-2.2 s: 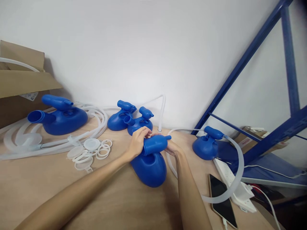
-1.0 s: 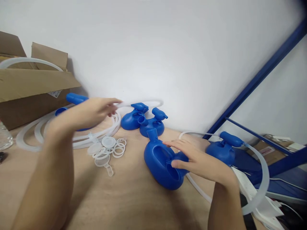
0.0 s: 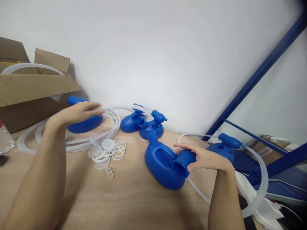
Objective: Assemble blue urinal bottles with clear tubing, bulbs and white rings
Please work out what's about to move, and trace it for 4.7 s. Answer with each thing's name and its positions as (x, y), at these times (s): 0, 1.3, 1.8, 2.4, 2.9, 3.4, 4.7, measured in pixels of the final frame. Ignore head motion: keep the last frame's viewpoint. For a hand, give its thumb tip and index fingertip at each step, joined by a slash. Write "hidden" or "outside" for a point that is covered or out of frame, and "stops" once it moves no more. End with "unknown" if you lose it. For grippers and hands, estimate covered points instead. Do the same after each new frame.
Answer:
blue urinal bottle: (164, 165) (167, 166) (166, 167) (170, 166) (173, 158) (166, 143) (179, 146)
blue urinal bottle: (221, 152) (221, 152) (221, 152) (220, 155) (217, 153) (212, 160) (205, 180)
blue bulb funnel: (230, 141) (230, 141) (230, 141) (233, 141) (229, 140) (227, 143) (207, 150)
clear tube: (257, 203) (257, 203) (257, 203) (257, 203) (257, 202) (264, 208) (225, 216)
translucent lid with tab: hidden hidden hidden hidden hidden (215, 138) (195, 145)
right hand: (184, 169)/(172, 146) (184, 168)/(172, 143) (184, 169)/(173, 142) (214, 149)/(225, 149) (211, 145)/(218, 144) (215, 149)/(223, 150) (195, 159)/(191, 142)

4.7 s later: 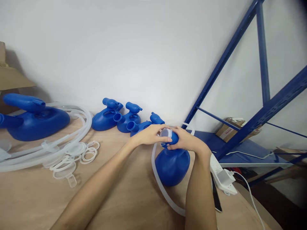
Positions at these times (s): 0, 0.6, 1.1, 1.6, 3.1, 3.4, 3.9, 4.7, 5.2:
blue bulb funnel: (173, 137) (164, 142) (156, 140) (153, 129) (136, 128) (135, 133) (137, 129) (116, 111) (112, 113)
clear tube: (170, 201) (169, 206) (164, 206) (164, 212) (150, 210) (154, 211) (160, 205) (155, 204) (157, 212)
translucent lid with tab: (166, 134) (153, 142) (144, 139) (138, 132) hidden hidden (86, 153) stops
white ring: hidden (159, 141) (151, 137) (147, 126) (131, 124) (126, 131) hidden hidden hidden
left hand: (172, 140)/(173, 129) (164, 148)/(157, 136) (152, 142)/(144, 134) (145, 144)/(146, 134) (135, 132)/(130, 131) (129, 142)/(118, 142) (101, 133)/(98, 129) (118, 107)/(118, 108) (117, 109)/(116, 108)
right hand: (167, 148)/(164, 132) (157, 156)/(154, 139) (153, 150)/(153, 141) (146, 136)/(149, 125) (134, 133)/(139, 117) (136, 139)/(133, 122) (138, 134)/(136, 116) (146, 120)/(149, 123) (146, 117)/(142, 125)

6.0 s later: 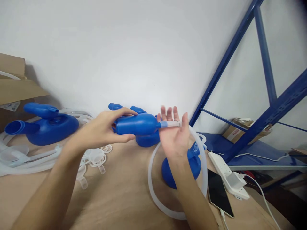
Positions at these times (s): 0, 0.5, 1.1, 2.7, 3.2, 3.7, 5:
blue urinal bottle: (179, 169) (179, 169) (179, 169) (188, 183) (150, 154) (135, 153) (135, 158)
blue bulb funnel: (138, 125) (155, 135) (178, 148) (195, 162) (171, 137) (147, 132) (134, 137)
clear tube: (168, 211) (235, 197) (180, 205) (258, 207) (235, 196) (216, 187) (193, 200)
right hand: (185, 111)/(176, 109) (247, 115)/(229, 120) (226, 117)/(230, 124) (194, 148)/(196, 139) unknown

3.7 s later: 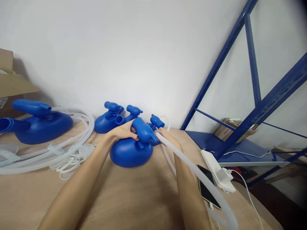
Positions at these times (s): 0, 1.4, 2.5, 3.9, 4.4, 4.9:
blue urinal bottle: (131, 151) (130, 156) (129, 156) (113, 153) (118, 154) (119, 152)
blue bulb funnel: (143, 130) (130, 136) (131, 136) (129, 134) stops
clear tube: (206, 182) (186, 194) hidden (22, 122) (31, 187) (31, 187)
white ring: hidden hidden (158, 140) (147, 137) (151, 138) (154, 138)
left hand: (139, 140)/(140, 128) (130, 147)/(138, 131) (130, 148)/(134, 132) (128, 146)/(135, 127) (128, 146)/(134, 131) (129, 145)/(134, 130)
right hand: (155, 137)/(155, 139) (167, 147)/(153, 135) unknown

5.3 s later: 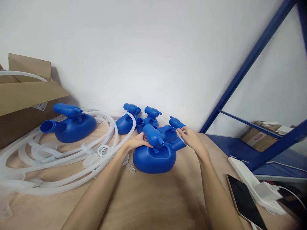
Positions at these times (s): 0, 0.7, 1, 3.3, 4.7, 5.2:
blue urinal bottle: (168, 134) (168, 134) (168, 134) (168, 134) (168, 134) (163, 138)
blue urinal bottle: (154, 158) (153, 159) (153, 158) (185, 168) (205, 149) (205, 149)
blue bulb funnel: (153, 135) (153, 137) (153, 138) (201, 144) (215, 137) (215, 137)
white ring: hidden hidden hidden (145, 152) hidden (140, 149)
left hand: (156, 149)/(155, 135) (155, 149)/(155, 133) (153, 151)/(154, 133) (202, 158)/(190, 136) unknown
right hand: (177, 129)/(178, 135) (173, 133)/(176, 139) (177, 133)/(176, 134) unknown

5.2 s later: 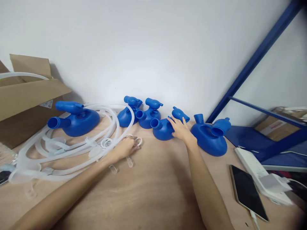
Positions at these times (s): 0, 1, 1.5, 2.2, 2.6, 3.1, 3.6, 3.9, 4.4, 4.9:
blue urinal bottle: (164, 130) (160, 148) (160, 149) (173, 135) (175, 130) (176, 126) stops
blue urinal bottle: (149, 118) (149, 118) (149, 118) (150, 118) (146, 130) (161, 147) (163, 149) (163, 149) (162, 150) (161, 154)
white ring: (138, 142) (146, 142) (145, 143) (162, 125) (171, 125) (169, 122) stops
white ring: hidden hidden hidden hidden hidden hidden (125, 138) (126, 138) (141, 133) (140, 140)
left hand: (140, 145)/(140, 146) (155, 144)/(157, 133) (155, 143)/(157, 130) (146, 118)/(144, 111) (134, 131)/(134, 123) (143, 142)/(146, 125) (120, 155)/(128, 151) (124, 144)/(131, 134) (141, 139)/(136, 134) (145, 144)/(146, 135)
right hand: (175, 133)/(167, 119) (152, 146)/(154, 135) (150, 145)/(155, 135) (169, 129)/(169, 122) (179, 128)/(175, 122) (175, 144)/(173, 135) (177, 145)/(177, 137) (177, 146)/(176, 137) (176, 147)/(176, 137) (175, 149)/(173, 139)

